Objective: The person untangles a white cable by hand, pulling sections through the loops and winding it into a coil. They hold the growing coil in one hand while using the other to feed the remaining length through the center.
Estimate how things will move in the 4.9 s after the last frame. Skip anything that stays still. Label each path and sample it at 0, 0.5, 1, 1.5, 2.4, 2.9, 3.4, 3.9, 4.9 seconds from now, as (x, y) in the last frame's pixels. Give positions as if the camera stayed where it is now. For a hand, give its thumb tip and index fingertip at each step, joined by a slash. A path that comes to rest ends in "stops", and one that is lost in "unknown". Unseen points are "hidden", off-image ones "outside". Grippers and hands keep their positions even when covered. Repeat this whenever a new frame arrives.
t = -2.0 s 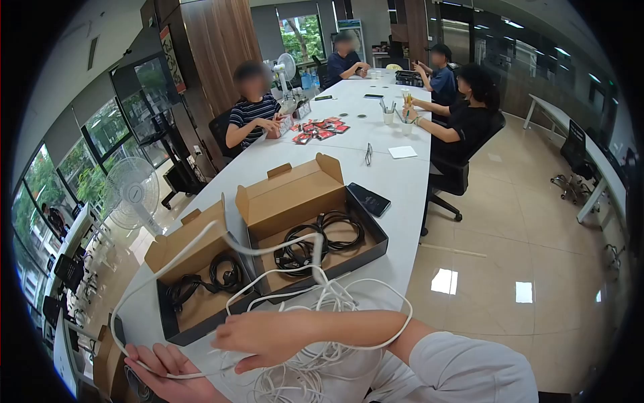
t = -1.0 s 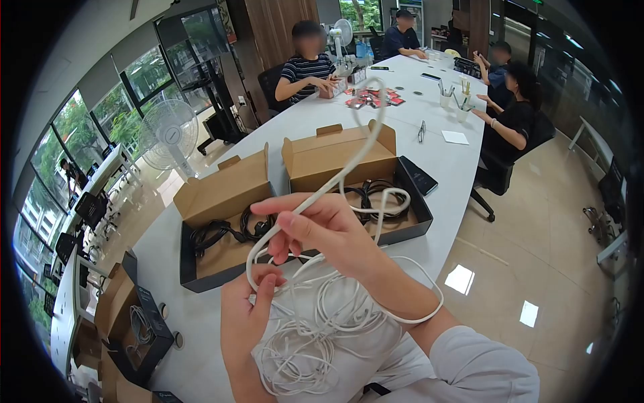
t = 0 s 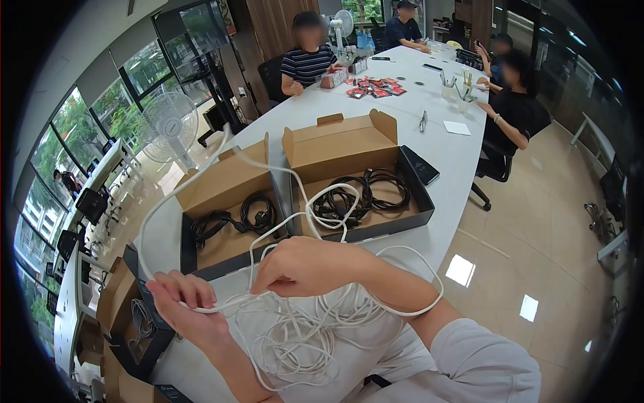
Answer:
white cable: (257, 295) (276, 294) (266, 296) (279, 277) (274, 285) (280, 281) (277, 290) (251, 253) (242, 263)
left hand: (146, 280)/(176, 297) (111, 306)/(135, 318) (179, 344)/(163, 252) (134, 303)/(170, 283) (99, 329)/(116, 326) (107, 329)/(137, 323) (110, 310)/(156, 292) (108, 305)/(95, 289) (235, 266)/(223, 246)
right hand: (278, 291)/(261, 290) (286, 236)/(264, 230) (278, 196)/(262, 180) (311, 166)/(320, 118) (327, 145)/(306, 179) (301, 165)/(298, 175) (326, 140)/(322, 135) (298, 219)/(269, 180) (261, 269)/(236, 259)

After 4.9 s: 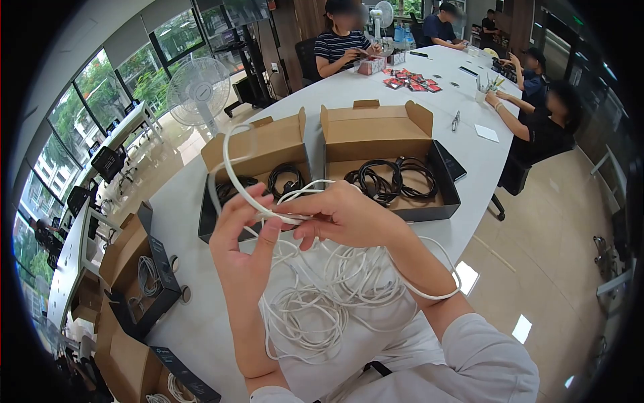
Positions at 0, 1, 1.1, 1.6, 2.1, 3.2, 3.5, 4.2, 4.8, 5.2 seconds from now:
white cable: (287, 220) (251, 246) (252, 238) (290, 208) (279, 211) (291, 220) (285, 222) (313, 230) (305, 211) (307, 203)
left hand: (282, 220)/(268, 201) (192, 224)/(218, 217) (216, 221)/(247, 223) (306, 260)/(295, 219) (184, 207)/(195, 202) (240, 205)/(275, 205) (199, 209)/(256, 207) (240, 213)/(269, 214) (255, 214)/(271, 235) (264, 226)/(281, 226)
right hand: (303, 229)/(279, 215) (339, 182)/(319, 149) (310, 193)/(303, 144) (354, 155)/(358, 157) (345, 150)/(350, 148) (307, 236)/(302, 201) (318, 191)/(308, 182) (320, 186)/(312, 171) (314, 169)/(303, 181) (315, 167)/(304, 186)

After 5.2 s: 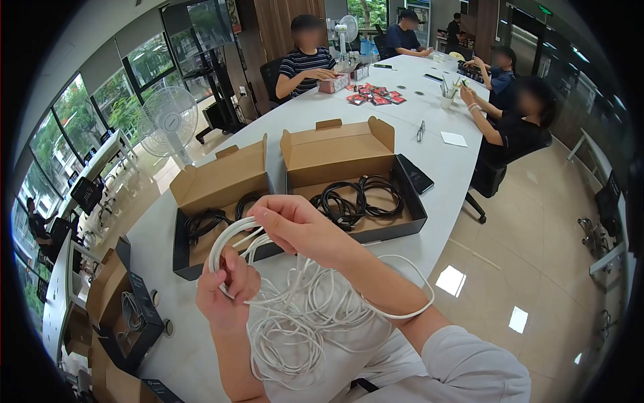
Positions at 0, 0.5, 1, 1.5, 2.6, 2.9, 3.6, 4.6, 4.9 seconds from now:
white cable: (254, 245) (259, 241) (254, 239) (256, 238) (260, 238) (259, 239) (259, 241) (287, 236) (288, 236)
left hand: (215, 269)/(232, 268) (211, 260)/(239, 259) (207, 247)/(232, 259) (215, 246)/(241, 258) (205, 252)/(244, 260) (210, 251)/(245, 264) (197, 240)/(235, 239) (248, 239)/(253, 234) (257, 254)/(267, 249)
right hand: (256, 209)/(249, 228) (263, 202)/(258, 216) (265, 201)/(262, 213) (263, 207)/(264, 215) (264, 203)/(263, 214) (263, 205)/(264, 215) (263, 211)/(263, 221) (325, 172)/(304, 184) (320, 169)/(309, 165)

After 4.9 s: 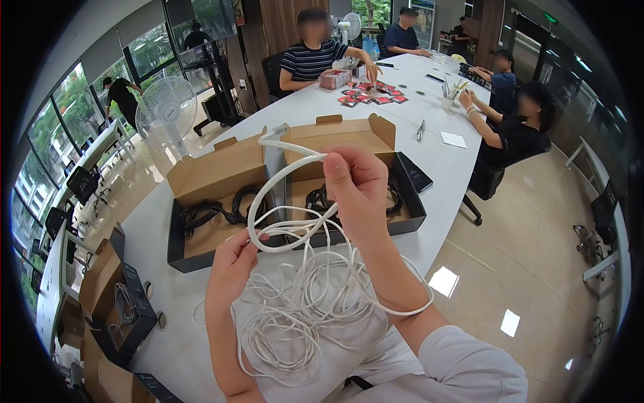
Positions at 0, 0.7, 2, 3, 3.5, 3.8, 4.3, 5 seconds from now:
white cable: (290, 228) (250, 234) (251, 243) (267, 221) (243, 224) (251, 238) (256, 256) (270, 258)
left hand: (256, 246)/(266, 241) (177, 223)/(238, 218) (236, 252)/(243, 238) (256, 258)/(256, 240) (203, 244)/(216, 228) (248, 257)/(260, 242) (261, 293)/(262, 261) (229, 268)/(234, 243)
right hand: (327, 159)/(315, 155) (262, 281)/(256, 266) (254, 261)/(231, 225) (295, 167)/(293, 166) (270, 207)/(263, 170) (269, 235)/(243, 195) (271, 267)/(269, 265) (259, 224)/(265, 236)

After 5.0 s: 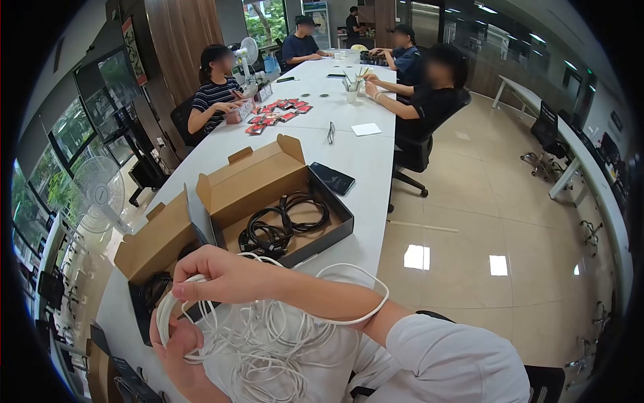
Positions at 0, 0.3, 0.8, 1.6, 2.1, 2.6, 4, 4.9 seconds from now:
white cable: (201, 317) (203, 309) (193, 298) (176, 289) (178, 295) (163, 293) (172, 309) (185, 340)
left hand: (172, 336)/(172, 312) (169, 342)/(174, 322) (140, 372)/(137, 304) (134, 333)/(131, 306) (155, 330)/(160, 287) (144, 332)/(162, 335) (215, 345)/(197, 336) (252, 364)/(218, 355)
right hand: (175, 293)/(188, 300) (176, 267)/(185, 281) (185, 237)/(189, 258) (194, 225)/(189, 242) (194, 219)/(188, 241) (188, 237)/(187, 263) (193, 259)/(195, 288) (174, 303)/(183, 336)

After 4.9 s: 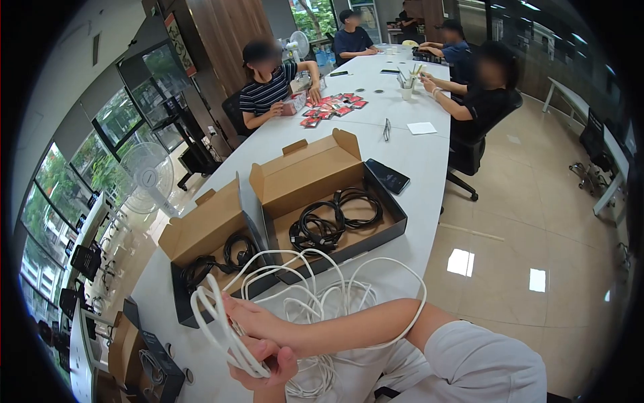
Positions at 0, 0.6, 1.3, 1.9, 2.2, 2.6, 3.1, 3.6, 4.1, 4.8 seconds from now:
white cable: (226, 327) (174, 327) (151, 317) (131, 335) (137, 324) (201, 293) (221, 281) (237, 299) (231, 312) (160, 304)
left hand: (291, 358)/(257, 345) (144, 366)/(165, 357) (130, 343)/(130, 332) (115, 365)/(123, 364) (121, 351)/(134, 349) (176, 301)/(200, 301) (195, 307)/(210, 293) (200, 335)/(220, 330) (171, 348)/(217, 345) (134, 338)/(146, 330)
right hand: (220, 291)/(225, 323) (209, 319)/(211, 322) (237, 294)/(232, 262) (274, 296)/(270, 280) (237, 256)/(228, 228) (223, 296)/(203, 261) (234, 344)/(198, 340) (245, 298)/(245, 289) (245, 322)/(250, 328) (270, 354)/(223, 314)

